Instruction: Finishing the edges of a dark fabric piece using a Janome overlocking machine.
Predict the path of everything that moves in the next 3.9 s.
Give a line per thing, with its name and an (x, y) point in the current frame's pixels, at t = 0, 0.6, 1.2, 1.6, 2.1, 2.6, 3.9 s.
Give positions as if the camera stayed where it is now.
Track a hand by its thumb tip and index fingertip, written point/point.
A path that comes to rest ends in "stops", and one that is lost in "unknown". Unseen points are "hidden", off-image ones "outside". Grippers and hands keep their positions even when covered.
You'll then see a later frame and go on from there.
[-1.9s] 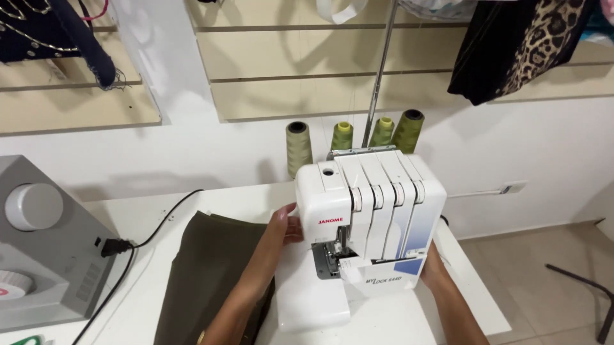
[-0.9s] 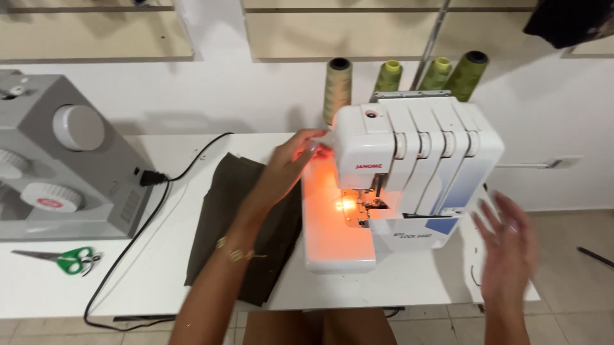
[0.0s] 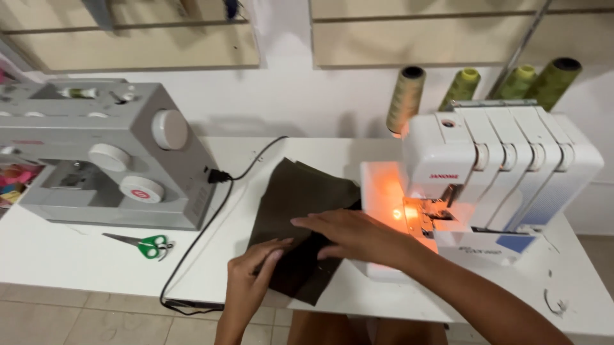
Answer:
dark olive fabric piece: (302, 225) (233, 212) (337, 236) (341, 222) (367, 211) (386, 197) (424, 272)
left hand: (278, 251)/(289, 242) (185, 177)/(177, 199) (375, 221)/(349, 214) (379, 240)/(385, 226) (410, 255)/(419, 232) (407, 236)/(414, 215) (407, 211)/(399, 190)
right hand: (320, 257)/(296, 221) (251, 141)/(257, 145) (420, 285)/(431, 270) (405, 283)/(411, 255) (418, 269)/(417, 249) (418, 263)/(419, 244) (487, 273)/(494, 257)

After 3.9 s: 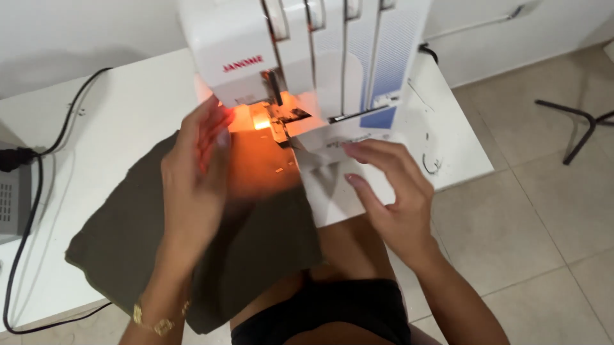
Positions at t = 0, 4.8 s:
dark olive fabric piece: (216, 225) (182, 153)
left hand: (223, 132)/(221, 102) (258, 142)/(265, 119)

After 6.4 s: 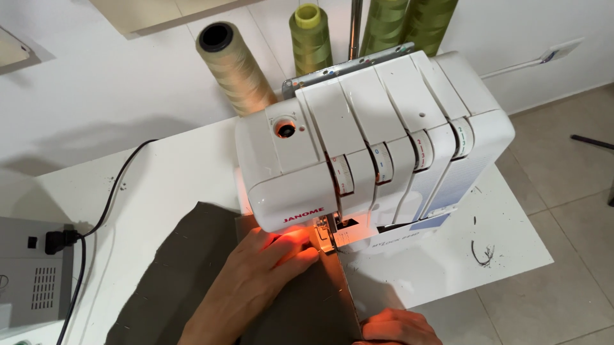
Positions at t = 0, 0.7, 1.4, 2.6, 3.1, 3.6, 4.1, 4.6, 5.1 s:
dark olive fabric piece: (223, 278) (223, 281) (242, 298) (235, 288) (228, 276) (228, 274) (226, 272) (222, 269) (216, 272)
left hand: (287, 252)/(313, 257) (293, 252)/(312, 252) (296, 267)/(309, 271) (305, 269)/(319, 248) (305, 275)/(320, 254) (302, 262)/(314, 245) (295, 256)/(307, 242) (291, 249)/(303, 236) (293, 240)/(293, 241)
right hand: (359, 344)/outside (362, 340)/(354, 343) outside outside outside/(355, 337) outside/(351, 326) outside/(334, 343) outside/(336, 333) outside/(331, 339)

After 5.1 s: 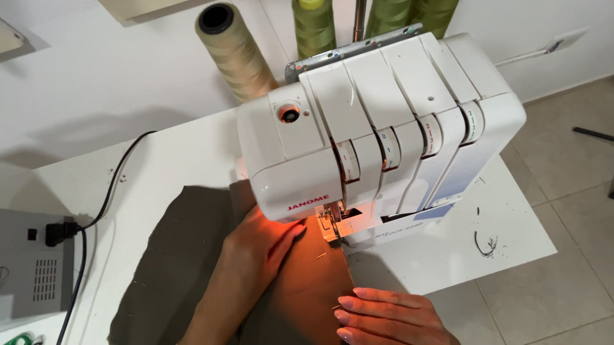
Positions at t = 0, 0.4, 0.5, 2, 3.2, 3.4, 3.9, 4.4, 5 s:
dark olive fabric piece: (221, 264) (221, 277) (223, 284) (263, 299) (224, 296) (232, 291) (242, 298) (254, 289) (238, 283)
silver straight pin: hidden hidden hidden hidden (515, 234) (500, 228) hidden hidden hidden
silver straight pin: (321, 255) (321, 255) (321, 255) (321, 255) (321, 255) (325, 256) (328, 260) (358, 289) (500, 225)
left hand: (298, 231)/(297, 232) (281, 222)/(294, 212) (263, 228)/(285, 228) (304, 214)/(298, 212) (320, 273)/(314, 264) (325, 262)/(311, 252) (316, 261)/(321, 268) (339, 298)/(350, 291) (324, 287)/(330, 265)
right hand: (349, 337)/(337, 330) (354, 342)/(339, 336) (352, 344)/(339, 338) (466, 265)/(487, 223) (518, 235)/(520, 227) (502, 233)/(508, 222) (367, 279)/(361, 259) (362, 291)/(358, 290) (491, 238)/(497, 228)

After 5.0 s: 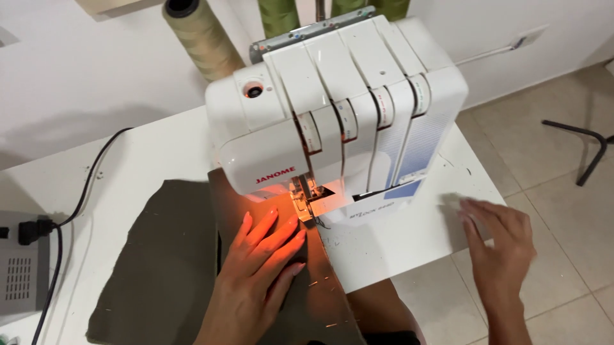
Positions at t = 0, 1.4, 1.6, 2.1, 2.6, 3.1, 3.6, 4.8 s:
dark olive fabric piece: (211, 264) (207, 255) (207, 253) (207, 246) (208, 241) (207, 234) (207, 230) (220, 229)
silver straight pin: (313, 284) (313, 284) (313, 284) (313, 284) (313, 284) (313, 284) (313, 284) (292, 242)
left hand: (296, 265)/(301, 244) (289, 264)/(297, 235) (286, 261)/(296, 232) (284, 243)/(294, 223) (278, 231)/(290, 212) (275, 223)/(288, 203) (275, 220)/(283, 206) (296, 260)/(295, 261)
right hand: (456, 217)/(461, 208) (330, 325)/(319, 314) (332, 324)/(316, 317) (328, 310)/(317, 308) (331, 298)/(316, 293) (323, 285)/(312, 281) (328, 287)/(316, 283) (338, 290)/(323, 283)

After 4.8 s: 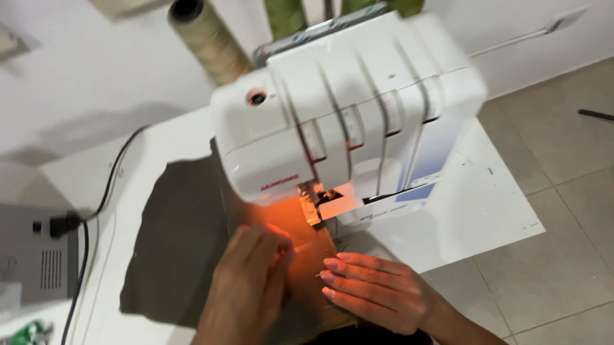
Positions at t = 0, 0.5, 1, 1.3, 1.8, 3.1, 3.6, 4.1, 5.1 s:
dark olive fabric piece: (223, 240) (225, 247) (233, 262) (210, 262) (212, 245) (215, 227) (217, 221) (218, 223) (226, 244)
silver straight pin: (296, 248) (390, 243) (461, 239) (461, 239) (461, 239) (461, 239) (461, 239) (461, 239) hidden
silver straight pin: (319, 276) (319, 276) (319, 276) (319, 276) (319, 276) (319, 276) (319, 276) (299, 238) (361, 282)
left hand: (300, 268)/(299, 268) (451, 217)/(473, 221) (335, 278)/(343, 255) (302, 274)/(300, 247) (292, 266)/(300, 237) (279, 232)/(290, 217) (275, 226)/(285, 218) (297, 248)/(286, 237) (355, 284)/(354, 283)
right hand: (340, 300)/(325, 293) (348, 306)/(344, 305) (355, 320)/(341, 309) (341, 321)/(327, 309) (335, 309)/(325, 300) (334, 290)/(321, 287) (322, 289)/(318, 276) (327, 291)/(320, 274) (378, 285)/(370, 282)

